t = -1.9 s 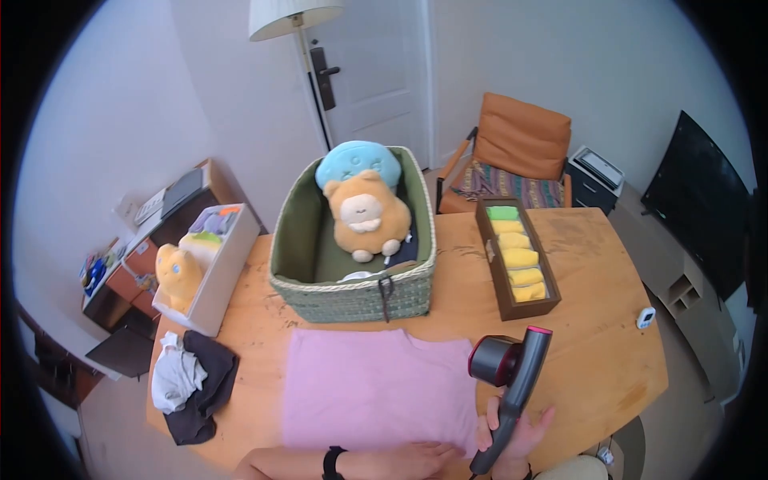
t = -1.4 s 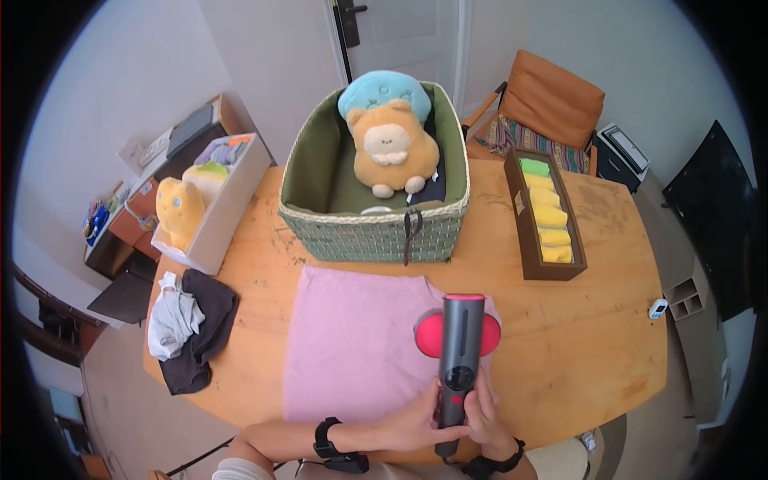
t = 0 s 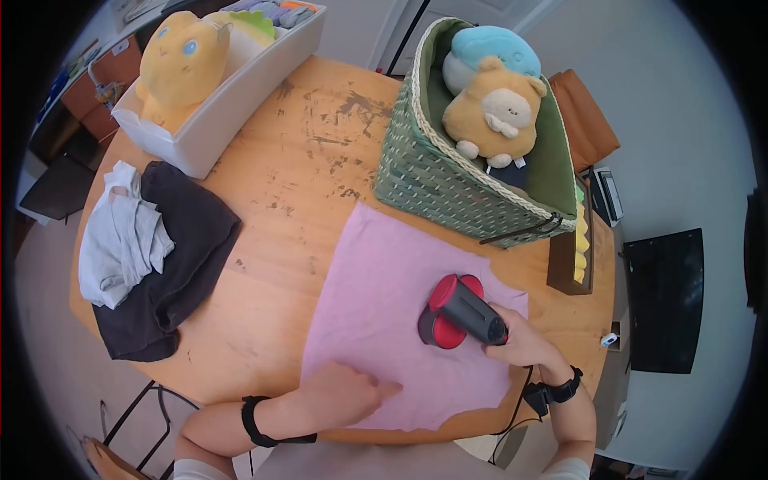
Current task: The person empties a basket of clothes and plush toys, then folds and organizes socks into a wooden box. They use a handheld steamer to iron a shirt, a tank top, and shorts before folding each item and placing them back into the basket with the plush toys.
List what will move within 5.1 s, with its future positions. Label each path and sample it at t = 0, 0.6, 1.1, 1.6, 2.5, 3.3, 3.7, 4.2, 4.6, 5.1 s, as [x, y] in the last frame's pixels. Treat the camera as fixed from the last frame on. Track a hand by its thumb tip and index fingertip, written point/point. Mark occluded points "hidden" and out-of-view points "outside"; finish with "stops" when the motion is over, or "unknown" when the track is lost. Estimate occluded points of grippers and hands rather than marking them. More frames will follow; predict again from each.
gray and red handheld steamer: [462, 312] [368, 290] [345, 264] [495, 300] [443, 266] [357, 242] [489, 315] [579, 358] [584, 355] [587, 347]
left hand: [380, 407]/[396, 390] [372, 422]/[392, 408] [375, 421]/[395, 405] [381, 420]/[399, 404] [379, 416]/[399, 402] [379, 418]/[398, 402] [382, 418]/[399, 405] [389, 418]/[402, 404] [396, 415]/[403, 404] [394, 412]/[401, 399]
right hand: [485, 350]/[475, 323] [414, 328]/[392, 297] [390, 308]/[379, 265] [509, 344]/[513, 310] [469, 314]/[463, 279] [391, 297]/[387, 255] [485, 360]/[504, 323] [569, 372]/[565, 369] [579, 364]/[574, 363] [585, 352]/[586, 352]

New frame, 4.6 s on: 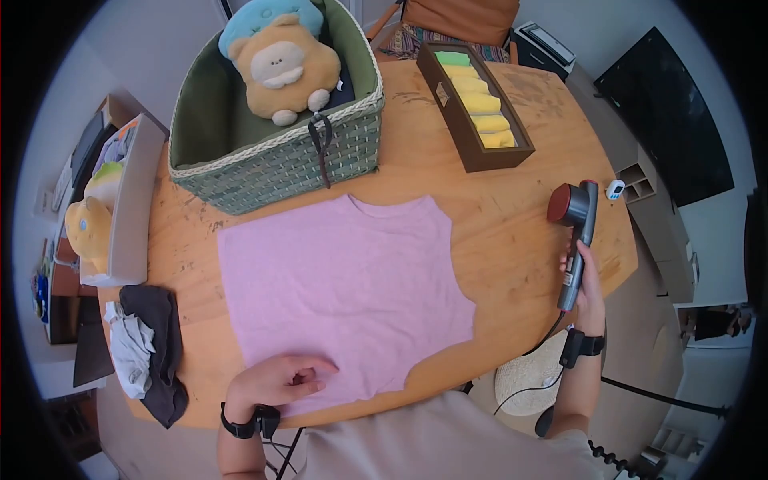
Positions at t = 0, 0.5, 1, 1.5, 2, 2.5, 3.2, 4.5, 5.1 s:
pink tank top: [346, 298] [346, 298] [346, 298] [342, 296] [348, 307] [344, 291] [346, 285] [334, 285] [335, 286]
left hand: [322, 389]/[334, 375] [322, 386]/[332, 371] [323, 390]/[332, 372] [278, 416]/[275, 390] [266, 418]/[264, 407] [227, 307]/[230, 312] [225, 278]/[221, 273] [244, 350]/[248, 342] [259, 330]/[263, 325]
right hand: [578, 240]/[573, 240] [579, 221]/[584, 220] [494, 289]/[501, 269] [475, 331]/[463, 316] [482, 329]/[471, 318] [466, 265]/[467, 268] [453, 243]/[458, 235] [461, 264]/[474, 252] [446, 268]/[458, 261]

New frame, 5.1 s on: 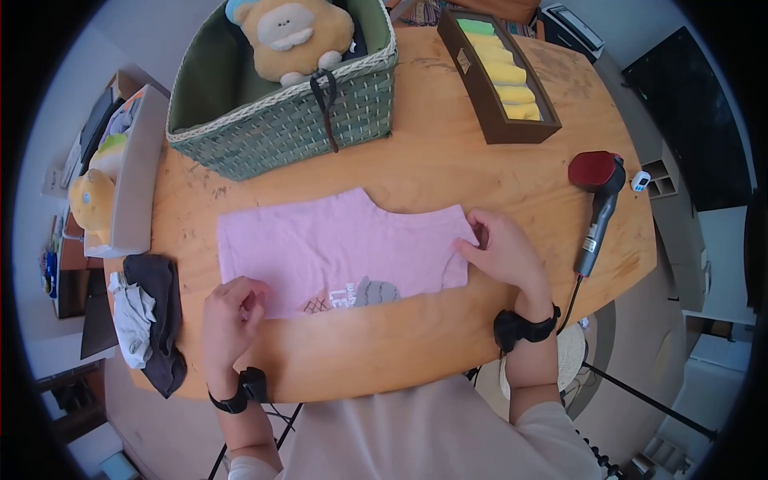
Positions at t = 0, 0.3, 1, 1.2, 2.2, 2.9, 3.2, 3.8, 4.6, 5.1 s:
pink tank top: [342, 257] [349, 253] [341, 253] [333, 253] [346, 242] [364, 236] [366, 237] [359, 240] [364, 231] [360, 233]
left hand: [256, 301]/[260, 296] [239, 290]/[242, 279] [240, 281]/[241, 272] [239, 279]/[242, 270] [242, 282]/[243, 279] [243, 281]/[244, 277] [247, 290]/[248, 283] [316, 343]/[318, 333] [404, 196]/[419, 179] [383, 202]/[393, 186]
right hand: [460, 245]/[473, 238] [463, 223]/[474, 216] [449, 236]/[458, 222] [438, 232]/[441, 221] [434, 240]/[440, 225] [434, 229]/[451, 207] [448, 221]/[466, 204] [449, 206]/[467, 187] [441, 212]/[449, 196] [418, 214]/[427, 205]

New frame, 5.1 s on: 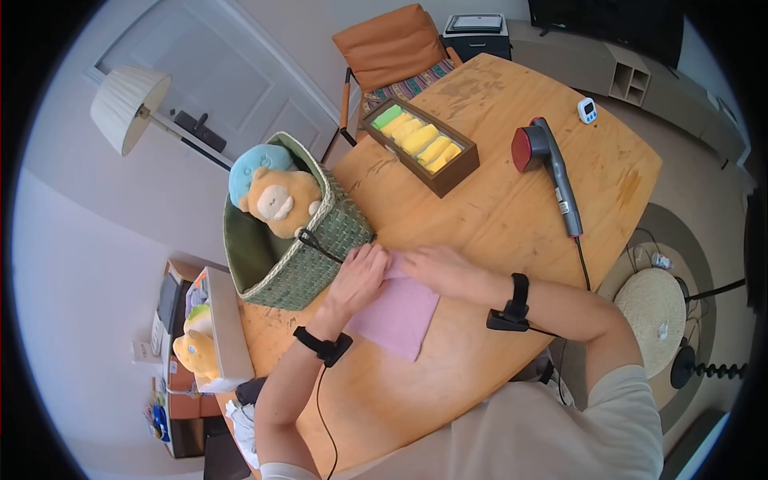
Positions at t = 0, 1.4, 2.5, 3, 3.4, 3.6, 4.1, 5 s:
pink tank top: [396, 310] [394, 335] [294, 240] stops
gray tank top with burger print: [242, 426] [242, 426] [242, 426] [241, 423] [214, 420] [208, 408] [362, 342] [322, 312]
left hand: [387, 282]/[383, 269] [396, 365]/[400, 325] [245, 369]/[223, 356] [266, 425]/[246, 422] [216, 425]/[211, 425] [202, 418]/[207, 405] [324, 342]/[338, 332] [255, 366]/[253, 362]
right hand: [413, 277]/[414, 268] [405, 342]/[398, 347] [405, 296]/[407, 271] [410, 319]/[404, 302] [411, 316]/[405, 299] [414, 325]/[407, 309] [408, 358]/[390, 324] [327, 272]/[312, 239]

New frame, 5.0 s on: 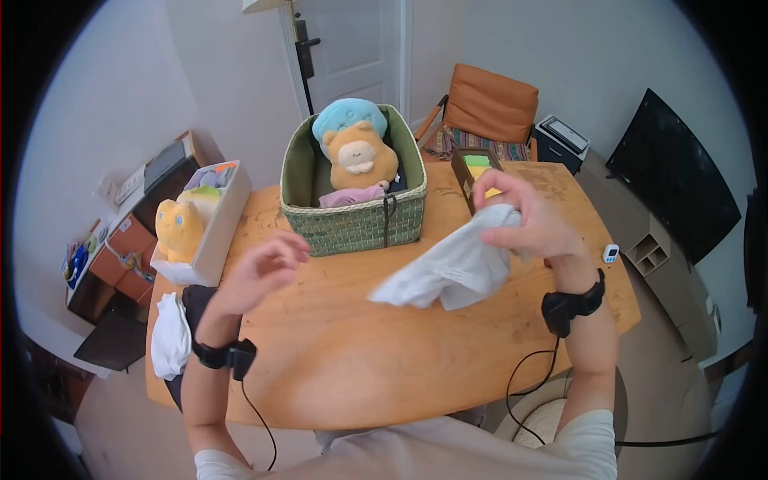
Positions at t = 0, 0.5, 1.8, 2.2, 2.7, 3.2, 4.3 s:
gray and red handheld steamer: [568, 267] [568, 267] [568, 267] [568, 267] [568, 267] [566, 271] [336, 357]
gray tank top with burger print: [456, 264] [429, 288] [397, 345] [393, 329] stops
left hand: [294, 276]/[293, 271] [368, 239]/[363, 229] [303, 318]/[296, 311] [307, 305]/[302, 289] [307, 355]/[309, 344] [312, 334]/[313, 333] [295, 367]/[289, 363]
right hand: [482, 240]/[477, 212] [447, 248]/[445, 212] [463, 299]/[474, 289] [459, 270]/[468, 256] [570, 281]/[581, 280] [561, 285]/[562, 288] [384, 380]/[371, 345]

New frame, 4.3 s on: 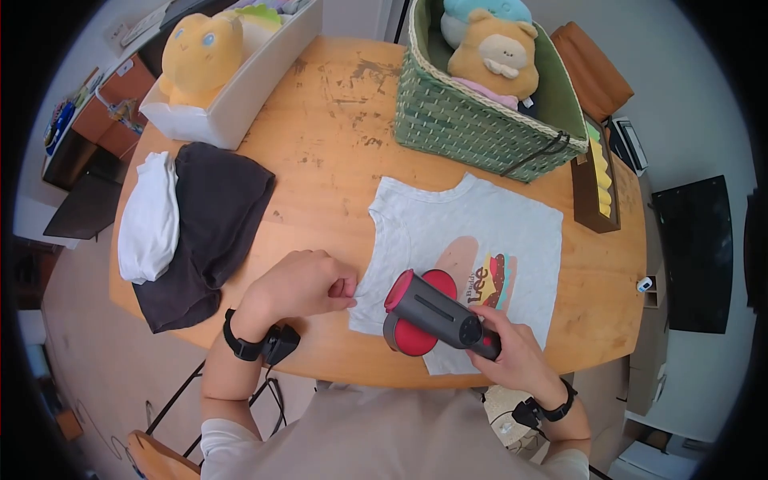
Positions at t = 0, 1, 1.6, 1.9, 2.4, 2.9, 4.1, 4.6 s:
gray and red handheld steamer: [432, 314] [586, 307] [611, 319] [613, 316] [614, 331] [621, 342] stops
green woven basket: [490, 98] [490, 98] [490, 98] [501, 97] [501, 93] [484, 71] [488, 84] [476, 78]
left hand: [347, 304]/[339, 297] [420, 268]/[439, 239] [508, 110]/[506, 86] [504, 137]/[476, 115] [542, 173]/[521, 135] [572, 142]/[552, 115] [597, 163]/[594, 145] [415, 32]/[412, 39]
right hand: [472, 352]/[475, 306] [559, 342]/[569, 324] [565, 353]/[576, 337] [567, 349]/[579, 332] [564, 360]/[574, 346] [563, 361]/[575, 345] [566, 354]/[572, 334] [569, 355]/[573, 336]

